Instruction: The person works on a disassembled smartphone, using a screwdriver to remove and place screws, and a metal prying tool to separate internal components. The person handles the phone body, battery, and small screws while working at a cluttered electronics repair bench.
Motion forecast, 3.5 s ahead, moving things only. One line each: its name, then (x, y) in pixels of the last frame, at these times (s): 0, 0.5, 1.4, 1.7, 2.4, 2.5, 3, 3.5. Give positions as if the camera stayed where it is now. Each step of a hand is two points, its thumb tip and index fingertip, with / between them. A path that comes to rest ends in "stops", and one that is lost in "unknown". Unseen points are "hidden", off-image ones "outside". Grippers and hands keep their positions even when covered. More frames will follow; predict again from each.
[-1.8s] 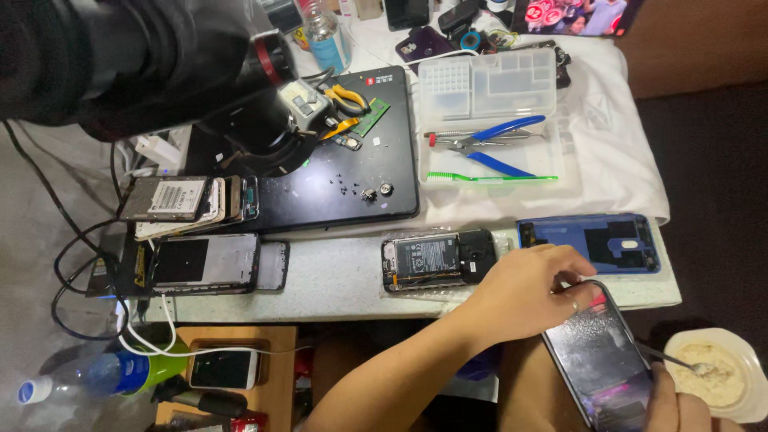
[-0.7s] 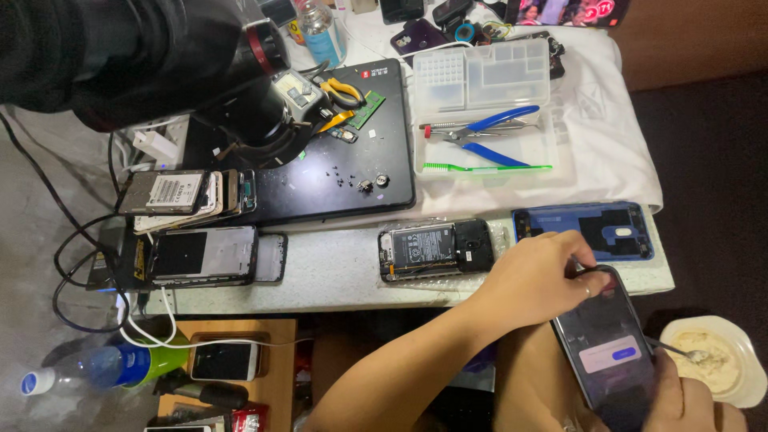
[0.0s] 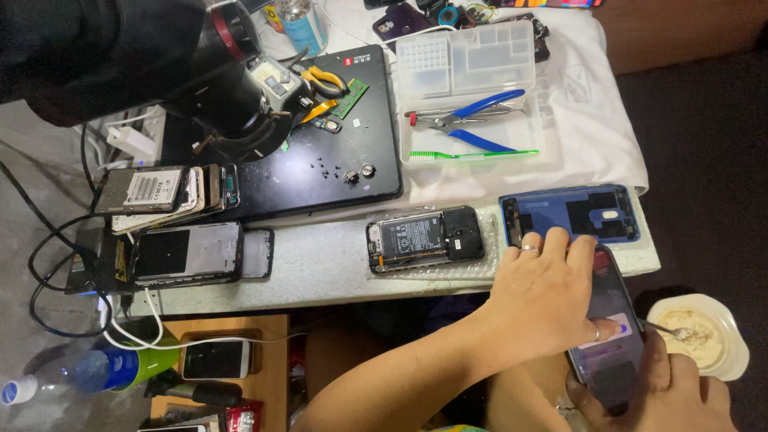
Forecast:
smartphone with lit screen: (606, 330) (606, 330) (594, 336) (591, 337) (590, 338) (589, 339) (602, 333) (591, 337)
left hand: (616, 334)/(584, 252) (595, 346)/(583, 243) (606, 263)/(578, 243) (606, 265)/(575, 244) (597, 273)/(571, 248) (599, 275)/(572, 247) (616, 338)/(576, 255) (602, 288)/(576, 244)

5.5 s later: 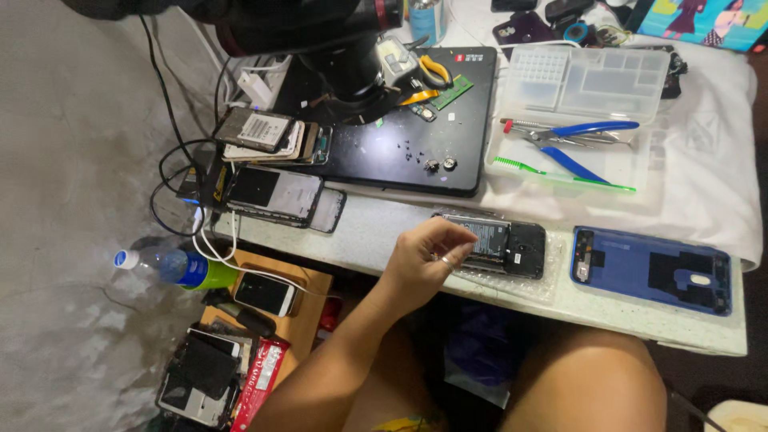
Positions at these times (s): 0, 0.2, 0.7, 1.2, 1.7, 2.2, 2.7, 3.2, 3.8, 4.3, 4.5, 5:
opened phone with exposed battery: (491, 245) (491, 245) (491, 245) (490, 247) (490, 251) (493, 254) (495, 252) (501, 252) (500, 250) (499, 247) (502, 249) (469, 246)
left hand: (471, 248)/(473, 241) (462, 245)/(463, 238) (437, 247)/(438, 237) (443, 256)/(445, 248) (440, 256)/(442, 245) (438, 256)/(444, 242) (437, 257)/(444, 244) (425, 250)/(433, 233) (420, 256)/(433, 245) (408, 239)/(417, 224) (407, 238)/(415, 224) (541, 254)/(553, 243)

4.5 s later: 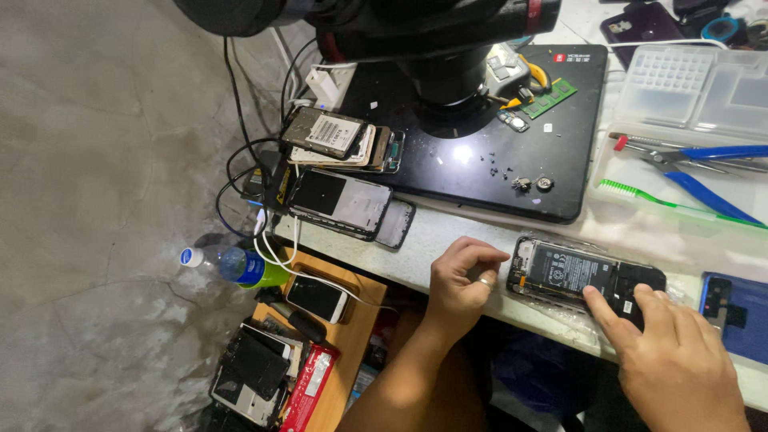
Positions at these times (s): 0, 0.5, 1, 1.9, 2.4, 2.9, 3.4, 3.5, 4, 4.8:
opened phone with exposed battery: (584, 278) (563, 272) (580, 250) (571, 277) (567, 275) (570, 274) (571, 275) (571, 275) (567, 275) (576, 276)
blue phone back cover: (740, 316) (740, 316) outside (704, 312) stops
small black speaker module: (727, 304) (727, 304) outside (493, 250) (486, 258) stops
left hand: (491, 272)/(504, 258) (685, 320)/(707, 310) (757, 317)/(746, 315) (479, 268)/(485, 247) (494, 294)/(486, 268) (501, 297)/(489, 273) (502, 305)/(513, 284) (504, 308)/(521, 288) (503, 308)/(514, 292) (512, 299)/(512, 287)
right hand: (630, 327)/(593, 287) (600, 336)/(604, 298) (605, 322)/(617, 308) (569, 308)/(596, 268) (553, 313)/(555, 291) (557, 319)/(530, 298) (543, 310)/(537, 295) (539, 307)/(541, 292) (572, 318)/(572, 299) (617, 316)/(624, 294)

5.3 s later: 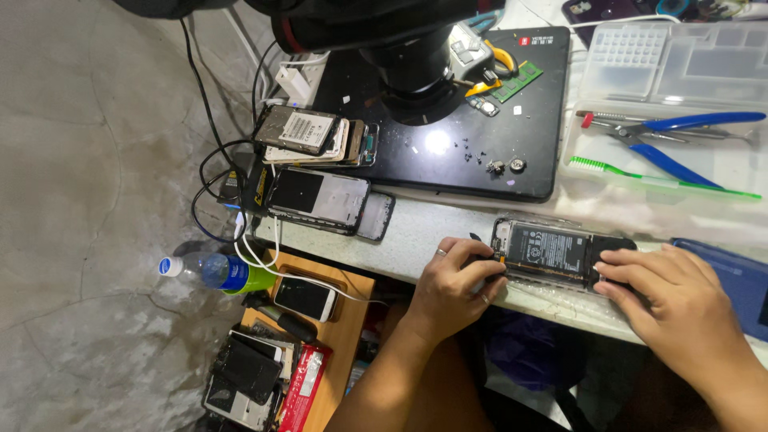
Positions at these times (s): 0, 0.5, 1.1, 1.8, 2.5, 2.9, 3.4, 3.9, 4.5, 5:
small black speaker module: (476, 241) (512, 235) (558, 227) (559, 228) (558, 229) (567, 234) (578, 239) hidden hidden hidden
left hand: (502, 279)/(499, 267) (540, 281)/(549, 262) (572, 280)/(588, 266) (565, 280)/(590, 265) (574, 280)/(586, 267) (571, 287)/(593, 280) (569, 295)/(596, 281) (507, 242)/(533, 217) (467, 241)/(487, 226) (634, 106)/(649, 103)
right hand: (604, 290)/(606, 271) (603, 298)/(612, 267) (603, 305)/(607, 234) (605, 299)/(609, 251) (605, 299)/(607, 264) (611, 298)/(609, 265) (621, 299)/(609, 268) (608, 291)/(611, 264) (607, 295)/(602, 259) (609, 294)/(596, 258)

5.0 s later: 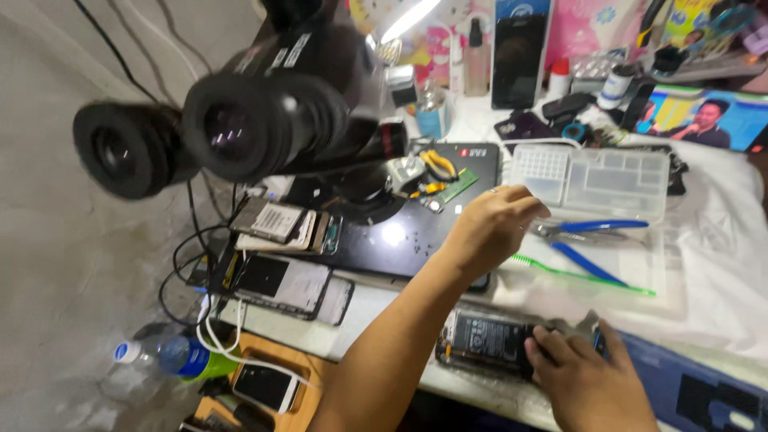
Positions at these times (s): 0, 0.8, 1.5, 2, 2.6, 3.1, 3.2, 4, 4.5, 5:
red-capped precision screwdriver: hidden hidden (478, 293) (376, 334) (422, 248) (405, 255) (402, 257) (375, 268) (374, 271) (415, 283)
left hand: (534, 219)/(545, 217) (631, 227)/(635, 216) (465, 313)/(485, 274) (382, 304)/(382, 288) (431, 261)/(446, 260) (435, 257)/(443, 255) (433, 257)/(439, 256) (442, 252)/(441, 258) (438, 249)/(435, 248) (452, 256)/(445, 256)
right hand: (546, 376)/(534, 341) (541, 373)/(532, 340) (553, 377)/(545, 343) (552, 370)/(549, 336) (549, 376)/(551, 337) (547, 377)/(550, 341) (547, 377)/(550, 342) (542, 378)/(542, 342) (541, 378)/(539, 331) (543, 380)/(557, 298)

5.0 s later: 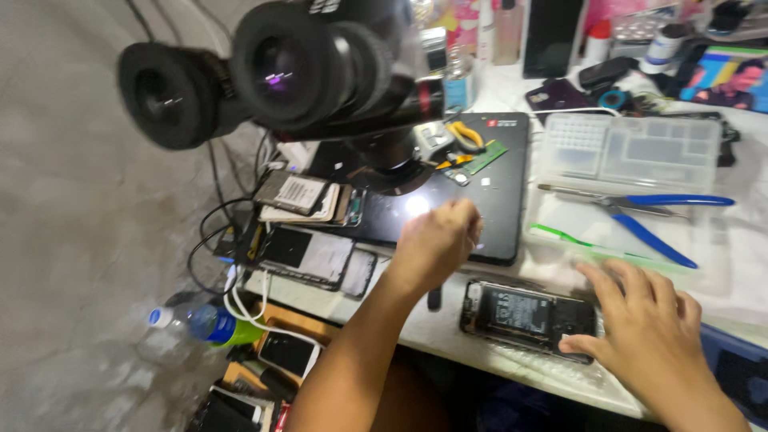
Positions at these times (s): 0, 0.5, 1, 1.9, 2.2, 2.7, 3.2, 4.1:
red-capped precision screwdriver: (439, 251) (488, 264) (518, 246) (545, 249) (590, 252) hidden hidden (561, 228)
left hand: (479, 223)/(471, 223) (583, 270)/(575, 267) (615, 260)/(606, 258) (560, 231)/(558, 217) (594, 267)/(605, 257) (609, 270)/(599, 266) (495, 234)/(486, 229) (565, 224)/(563, 211)
right hand: (569, 349)/(588, 267) (570, 348)/(617, 242) (577, 347)/(642, 272) (577, 348)/(632, 265) (578, 351)/(621, 268) (570, 351)/(622, 276) (571, 349)/(616, 267) (575, 347)/(628, 272)

